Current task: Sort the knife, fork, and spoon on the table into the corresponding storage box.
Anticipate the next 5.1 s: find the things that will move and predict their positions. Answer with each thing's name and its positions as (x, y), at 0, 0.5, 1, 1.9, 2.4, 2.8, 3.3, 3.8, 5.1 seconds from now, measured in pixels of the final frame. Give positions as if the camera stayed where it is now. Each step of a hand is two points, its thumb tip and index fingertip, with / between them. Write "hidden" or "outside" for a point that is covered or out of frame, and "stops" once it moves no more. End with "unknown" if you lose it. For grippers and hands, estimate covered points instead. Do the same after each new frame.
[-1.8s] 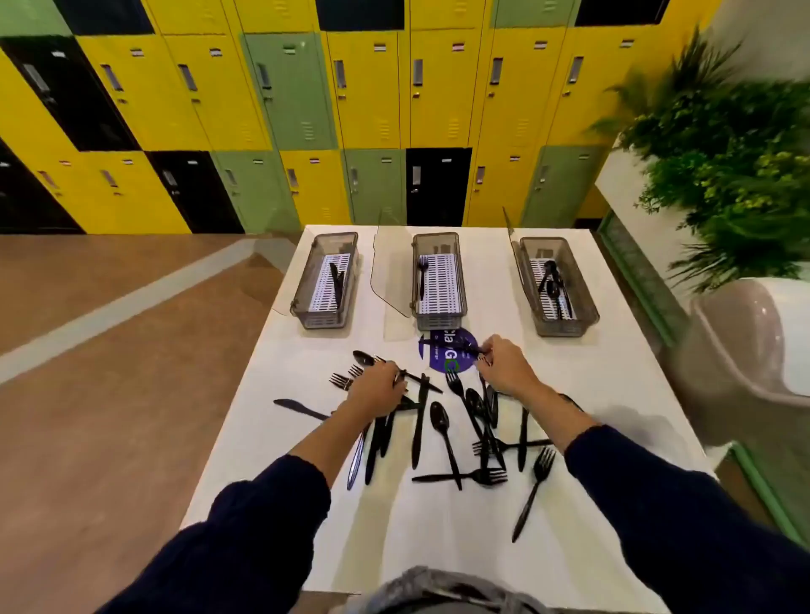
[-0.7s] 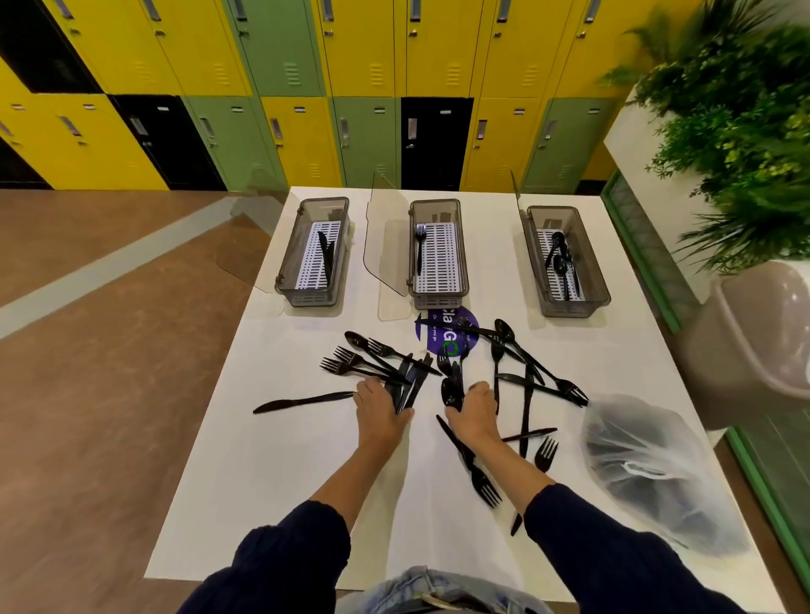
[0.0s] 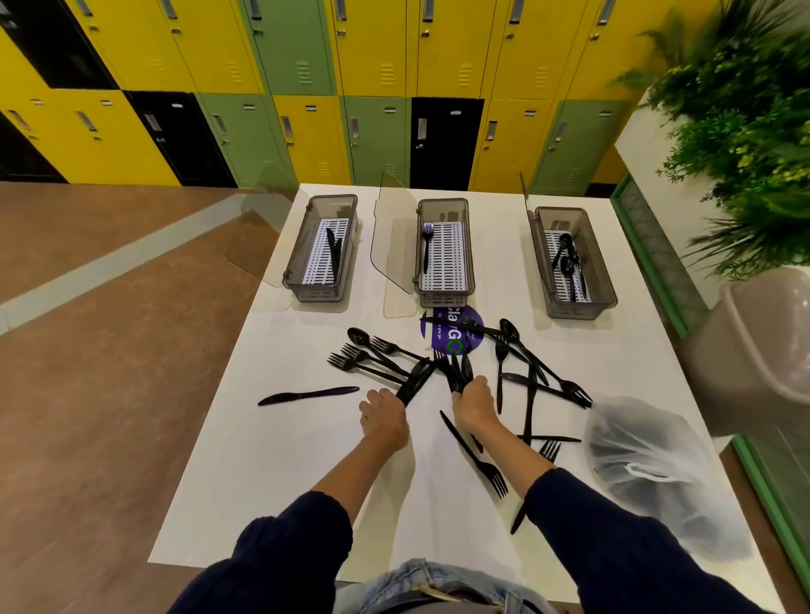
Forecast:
bunch of black plastic knives: (405, 392) (425, 409) (436, 366) (431, 357) (452, 340) (481, 329) (509, 316) (516, 326) (360, 306)
bunch of black plastic spoons: (462, 385) (483, 379) (465, 372) (473, 363) (485, 346) (564, 290) (571, 269) (565, 264) (565, 264)
left hand: (397, 418)/(381, 398) (437, 414)/(432, 411) (448, 348)/(454, 367) (448, 342)/(458, 345) (470, 328)/(480, 342) (501, 307)/(500, 331) (521, 304)/(532, 305) (537, 310)/(541, 317) (359, 279)/(369, 296)
right hand: (462, 394)/(474, 386) (475, 371)/(470, 371) (459, 361)/(442, 368) (472, 347)/(454, 358) (478, 329)/(469, 326) (563, 267)/(554, 275) (573, 268)/(567, 263) (542, 271)/(545, 291) (365, 248)/(367, 257)

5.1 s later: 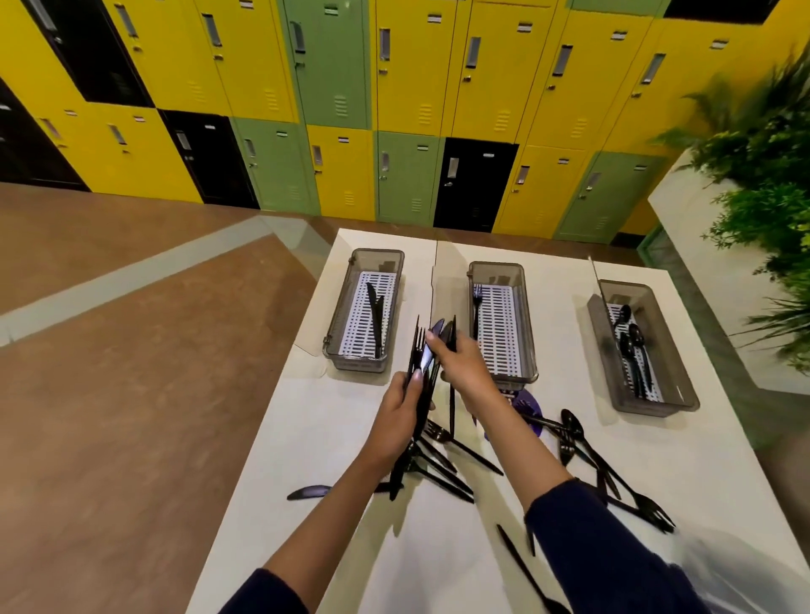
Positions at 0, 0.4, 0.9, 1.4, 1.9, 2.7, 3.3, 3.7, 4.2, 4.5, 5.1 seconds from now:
bunch of black plastic knives: (418, 399) (379, 365) (351, 361) (350, 359) (357, 354) (342, 353) (349, 350) (336, 357) (345, 341) (354, 321) (377, 282)
left hand: (421, 370)/(428, 386) (370, 337)/(378, 334) (350, 324)/(353, 332) (350, 334)/(353, 334) (354, 324)/(359, 321) (340, 322)/(348, 335) (342, 319)/(356, 326) (337, 327)/(351, 340) (352, 324)/(346, 337) (342, 324)/(342, 339) (331, 329)/(344, 342)
right hand: (428, 331)/(425, 338) (377, 300)/(381, 301) (379, 256)/(378, 264) (374, 267)/(379, 281) (348, 312)/(361, 320) (375, 251)/(386, 242) (354, 293)/(359, 302) (387, 239)/(390, 247) (334, 316)/(347, 323) (344, 309)/(350, 310) (377, 261)/(383, 263)

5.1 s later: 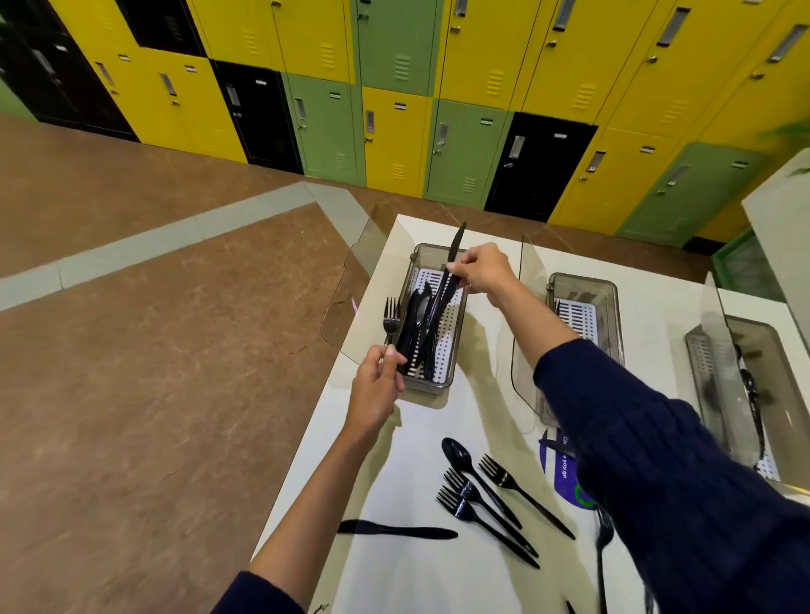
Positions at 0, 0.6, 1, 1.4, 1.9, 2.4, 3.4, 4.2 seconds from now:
bunch of black plastic knives: (443, 289) (416, 325) stops
black plastic knife: (392, 530) (392, 530) (392, 530) (392, 530) (384, 530) (404, 517) (474, 545) (459, 519)
black plastic fork: (387, 354) (485, 294) (578, 336) (566, 369) stops
bunch of black plastic forks: (485, 519) (485, 519) (485, 519) (485, 519) (479, 509) (495, 529) (505, 573) (479, 539)
black plastic spoon: (478, 481) (478, 481) (478, 481) (478, 481) (465, 479) (488, 478) (537, 508) (542, 527)
left hand: (392, 347)/(405, 362) (488, 341)/(488, 349) (519, 378)/(512, 363) (478, 422)/(474, 418) (399, 524)/(382, 513) (407, 545)/(392, 527) (497, 527)/(524, 546) (497, 506)/(497, 524)
right hand: (449, 267)/(458, 272) (502, 259)/(500, 261) (602, 307)/(599, 305) (605, 377)/(595, 382) (466, 521)/(496, 472) (498, 546)/(494, 527) (498, 560)/(491, 543) (528, 521)/(532, 517)

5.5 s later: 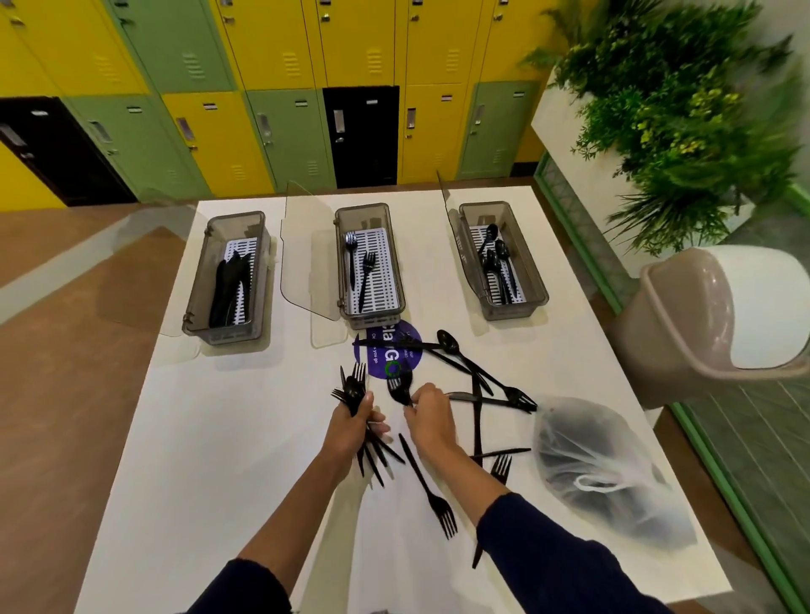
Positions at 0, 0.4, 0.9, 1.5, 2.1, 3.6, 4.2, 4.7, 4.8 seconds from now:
bunch of black plastic forks: (358, 418) (360, 416) (353, 413) (355, 403) (358, 396) (369, 416) (376, 432) (385, 443) (385, 442)
black plastic fork: (408, 399) (398, 412) (384, 401) hidden hidden hidden hidden hidden hidden
black plastic knife: (390, 343) (390, 343) (390, 343) (422, 353) (367, 372) hidden hidden hidden hidden
black plastic spoon: (468, 361) (468, 361) (468, 361) (468, 361) (468, 361) (386, 400) hidden hidden hidden
black plastic knife: (486, 400) (486, 400) (486, 400) (486, 400) (486, 400) (486, 400) (486, 400) (477, 430) (475, 436)
black plastic fork: (491, 453) (491, 453) (491, 453) (491, 453) (491, 453) (491, 453) (491, 453) (491, 453) (474, 447)
left hand: (370, 394)/(376, 409) (368, 387)/(374, 406) (374, 377)/(374, 387) (369, 376)/(367, 397) (386, 373)/(383, 381) (398, 401)/(395, 406) (408, 421)/(412, 419) (412, 451)/(420, 435) (411, 451)/(417, 439)
right hand: (413, 404)/(416, 399) (402, 414)/(408, 412) (387, 407)/(395, 409) (430, 359)/(427, 353) (377, 395)/(378, 405) (428, 444)/(416, 436) (416, 409)/(399, 398) (476, 449)/(477, 414) (471, 442)/(472, 422)

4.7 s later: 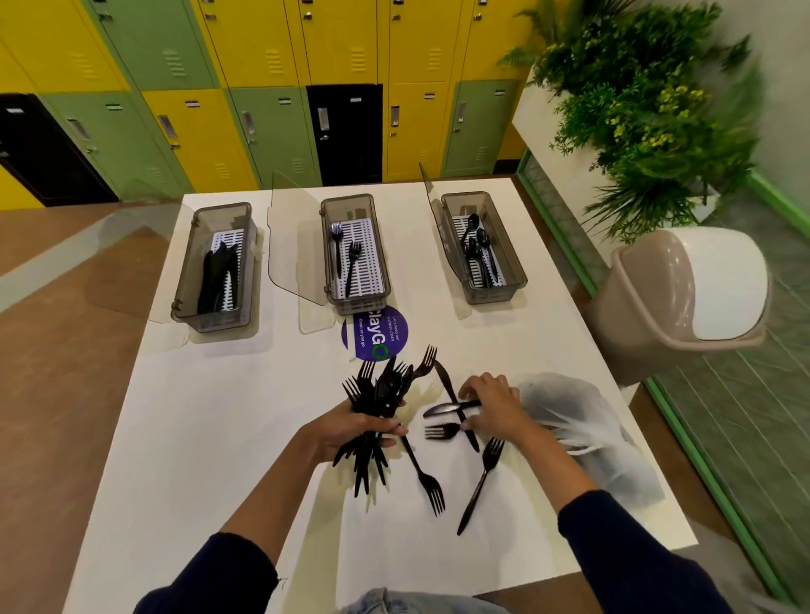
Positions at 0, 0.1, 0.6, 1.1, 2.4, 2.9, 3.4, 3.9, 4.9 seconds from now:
bunch of black plastic forks: (372, 418) (372, 418) (381, 424) (406, 436) (390, 430) (386, 432) (355, 396) (358, 387) (290, 363)
black plastic knife: (461, 406) (460, 412) (440, 396) (430, 395) (496, 439) (442, 391) (405, 384) (379, 366) (304, 333)
black plastic fork: (458, 429) (457, 420) (454, 401) (452, 390) hidden hidden hidden hidden hidden
black plastic fork: (481, 481) (481, 481) (481, 481) (481, 481) (481, 485) (448, 398) (412, 374) (395, 378) (363, 271)
left hand: (399, 424)/(406, 410) (398, 425)/(403, 414) (414, 435)/(402, 428) (401, 461)/(407, 430) (414, 417)/(418, 427) (414, 412)/(417, 409) (380, 391)/(384, 388) (388, 388)/(381, 365) (325, 360)/(320, 358)
right hand: (460, 424)/(461, 392) (455, 418)/(457, 399) (454, 401)/(451, 395) (451, 407)/(448, 392) (496, 444)/(505, 446) (427, 379)/(437, 381) (402, 353)/(386, 357) (377, 356)/(364, 354) (358, 274)/(349, 278)

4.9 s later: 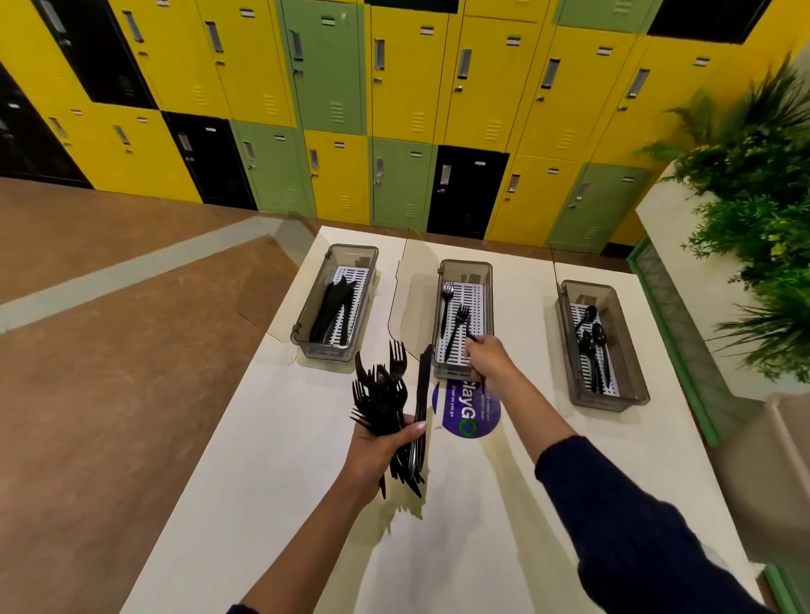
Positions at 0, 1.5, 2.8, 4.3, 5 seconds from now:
bunch of black plastic forks: (389, 420) (295, 413) (318, 403) (499, 442) (434, 400)
black plastic knife: (423, 405) (340, 373) hidden hidden hidden
black plastic fork: (472, 342) (450, 336) stops
pair of black plastic forks: hidden hidden (337, 358) (559, 395) (476, 305)
left hand: (423, 428)/(418, 424) (322, 402)/(320, 399) (346, 388)/(348, 380) (539, 426)/(531, 440) (462, 390)/(461, 402)
right hand: (467, 344)/(457, 346) (338, 349)/(337, 346) (337, 346)/(337, 356) (527, 356)/(533, 359) (474, 276)/(474, 276)

